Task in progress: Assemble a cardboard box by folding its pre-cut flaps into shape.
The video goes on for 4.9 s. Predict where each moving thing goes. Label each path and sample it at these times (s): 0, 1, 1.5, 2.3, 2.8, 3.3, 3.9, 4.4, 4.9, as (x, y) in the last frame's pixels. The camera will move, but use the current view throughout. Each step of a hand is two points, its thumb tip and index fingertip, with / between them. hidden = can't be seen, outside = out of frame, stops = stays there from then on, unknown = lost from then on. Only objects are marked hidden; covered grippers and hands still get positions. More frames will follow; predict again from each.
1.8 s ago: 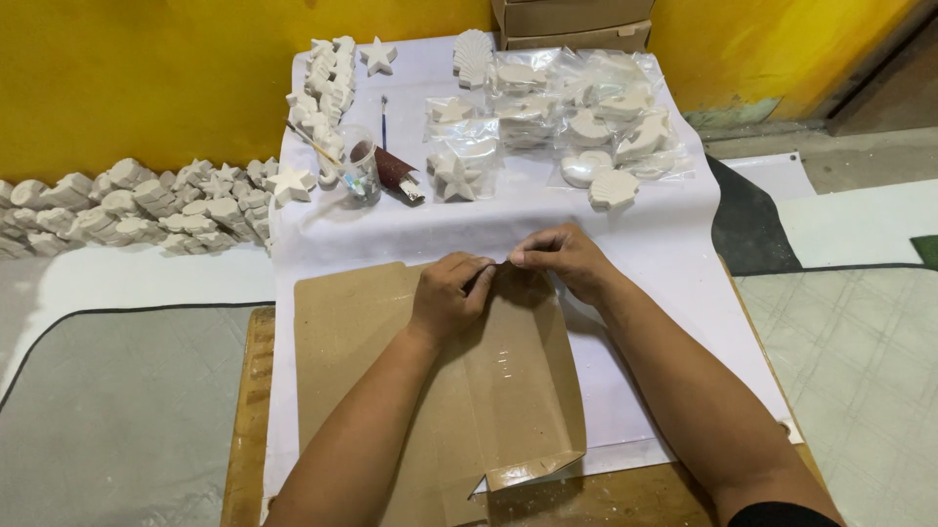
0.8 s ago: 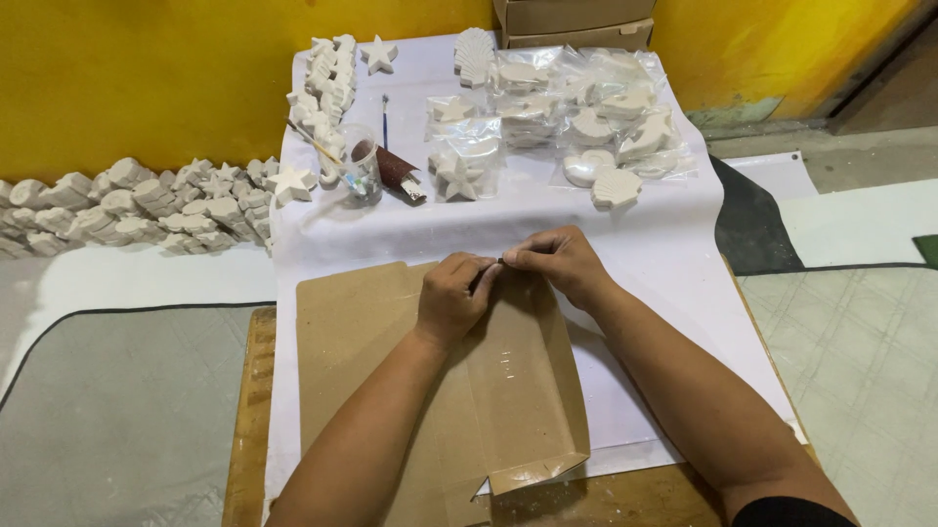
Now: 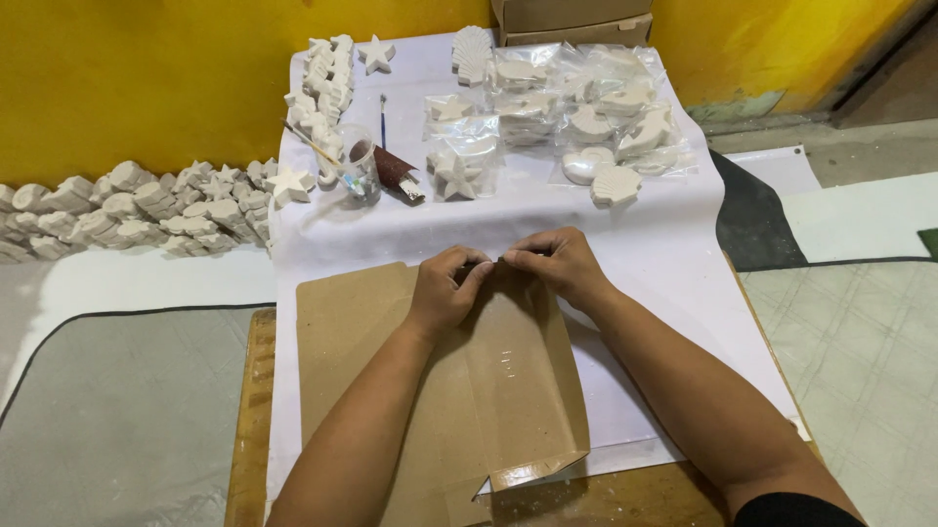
brown cardboard box: (446, 386) (445, 388) (443, 388) (443, 386) (442, 386) (445, 390) (466, 375) (477, 389) (485, 293)
left hand: (490, 263)/(489, 265) (491, 261)/(485, 267) (494, 264)/(486, 269) (493, 261)/(485, 266) (491, 263)/(485, 265) (452, 243)/(453, 219) (449, 257)/(437, 231) (459, 271)/(459, 250) (401, 278)/(377, 250)
right hand: (505, 258)/(503, 254) (508, 281)/(515, 267) (508, 270)/(514, 238) (520, 285)/(532, 225) (508, 292)/(519, 226) (516, 271)/(509, 262) (559, 260)/(553, 254) (542, 291)/(538, 285) (613, 251)/(605, 244)

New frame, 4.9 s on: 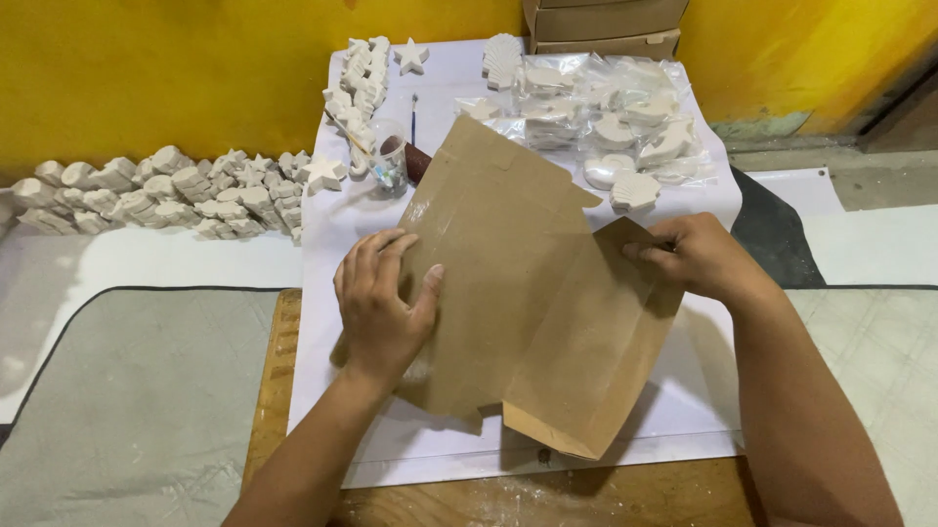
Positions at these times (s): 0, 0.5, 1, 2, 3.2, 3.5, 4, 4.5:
brown cardboard box: (513, 290) (515, 252) (520, 278) (536, 348) (531, 298) (531, 281) (556, 232) (533, 224)
left hand: (437, 268)/(415, 241) (432, 277)/(416, 265) (444, 286)/(425, 261) (429, 325)/(438, 307) (443, 283)/(440, 286) (450, 284)/(405, 254) (563, 371)/(533, 317) (606, 317)/(590, 325)
right hand: (640, 258)/(632, 251) (634, 301)/(643, 324) (629, 273)/(678, 232) (638, 337)/(620, 312) (632, 307)/(636, 294) (630, 289)/(646, 291) (652, 263)/(669, 288) (624, 254)/(642, 248)

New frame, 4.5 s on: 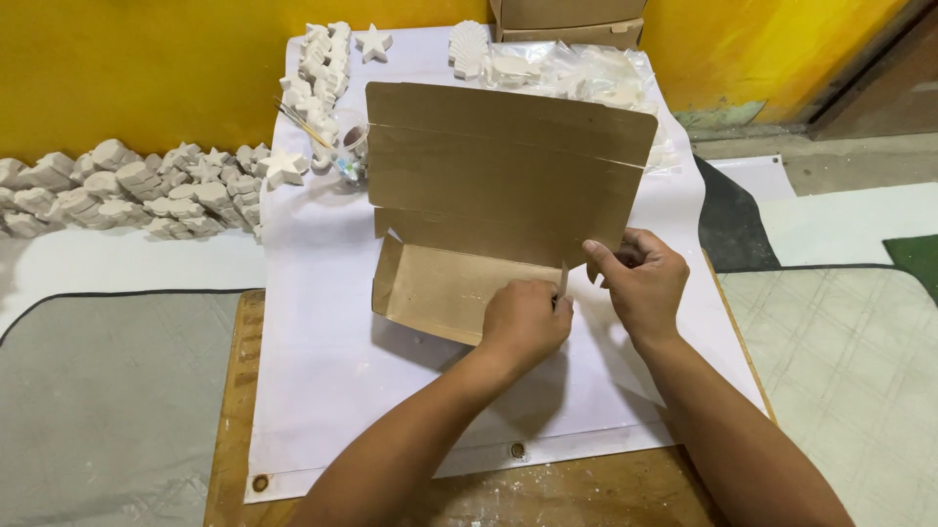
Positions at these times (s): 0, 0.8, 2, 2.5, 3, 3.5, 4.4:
brown cardboard box: (495, 217) (489, 220) (485, 223) (484, 222) (468, 235) (475, 238) (467, 252)
clear plastic cup with paintbrushes: (349, 151) (349, 151) (349, 151) (349, 151) (328, 160) (336, 162) (317, 164)
left hand: (570, 307)/(556, 315) (560, 288)/(556, 284) (548, 288)/(545, 284) (555, 291)/(552, 296) (540, 285)/(534, 305) (559, 286)/(554, 324) (558, 293)/(548, 323)
right hand: (586, 244)/(603, 237) (576, 266)/(578, 263) (556, 291)/(565, 269) (545, 292)/(560, 272) (531, 310)/(541, 285) (546, 288)/(552, 277) (535, 298)/(546, 288)

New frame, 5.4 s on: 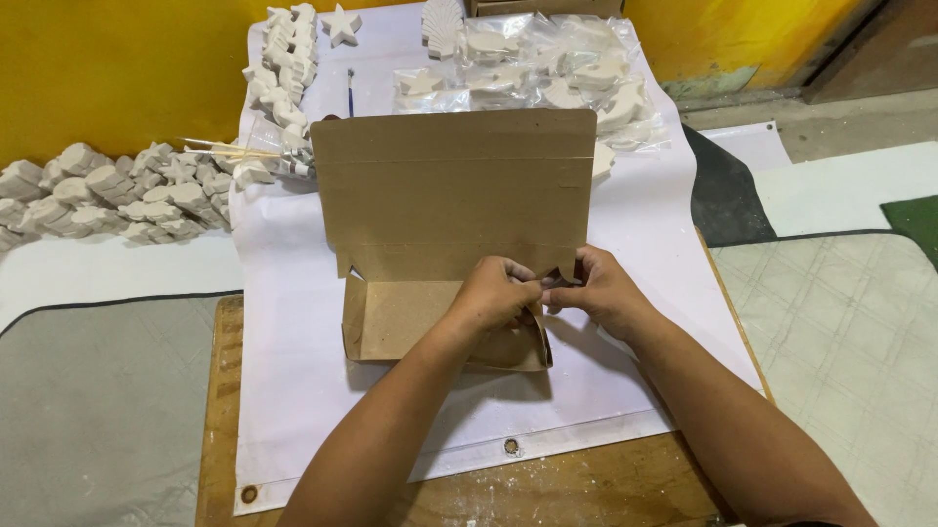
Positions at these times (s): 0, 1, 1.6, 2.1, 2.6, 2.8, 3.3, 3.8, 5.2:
left hand: (544, 291)/(531, 285) (539, 294)/(533, 280) (540, 294)/(529, 320) (542, 294)/(549, 315) (543, 288)/(548, 313) (535, 279)/(528, 301) (540, 280)/(535, 303) (536, 281)/(531, 314) (539, 280)/(536, 311)
right hand: (537, 303)/(540, 274) (540, 301)/(541, 276) (556, 248)/(566, 264) (553, 256)/(553, 259) (547, 264)/(550, 263) (548, 268)/(550, 266) (544, 268)/(547, 263) (542, 270)/(546, 262) (540, 275)/(543, 275)

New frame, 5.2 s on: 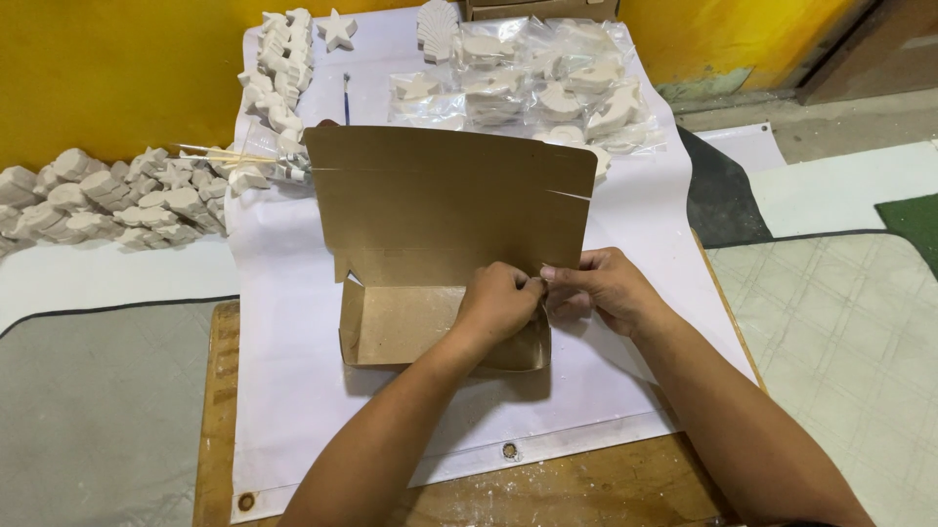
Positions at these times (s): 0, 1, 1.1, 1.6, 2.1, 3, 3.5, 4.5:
left hand: (535, 283)/(532, 314) (525, 288)/(533, 280) (527, 300)/(535, 281) (524, 294)/(532, 287) (520, 295)/(532, 287) (516, 287)/(536, 293) (513, 289)/(530, 298) (534, 297)/(517, 302)
right hand: (536, 277)/(540, 278) (544, 289)/(543, 274) (544, 288)/(542, 269) (549, 289)/(543, 269) (547, 288)/(540, 270) (547, 291)/(546, 277) (552, 292)/(549, 272) (530, 305)/(529, 282)

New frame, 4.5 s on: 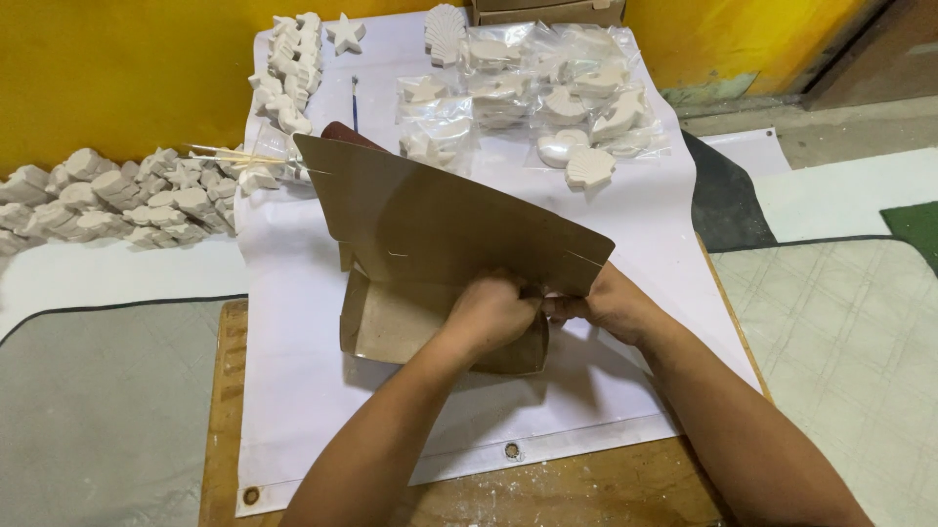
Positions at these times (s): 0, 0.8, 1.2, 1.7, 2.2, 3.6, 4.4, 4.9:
brown cardboard box: (447, 258) (442, 253) (441, 254) (442, 251) (441, 255) (445, 253) (435, 262) (516, 286)
left hand: (540, 301)/(523, 306) (541, 301)/(525, 311) (533, 297)/(528, 306) (528, 314)/(524, 299) (528, 307)/(518, 301) (528, 288)/(529, 291) (537, 279)/(532, 263) (520, 322)/(518, 299)
right hand: (536, 309)/(535, 286) (537, 291)/(542, 294) (527, 284)/(528, 279) (525, 284)/(527, 278) (525, 282)/(528, 278) (532, 290)/(541, 281) (549, 287)/(553, 273) (598, 230)/(595, 226)

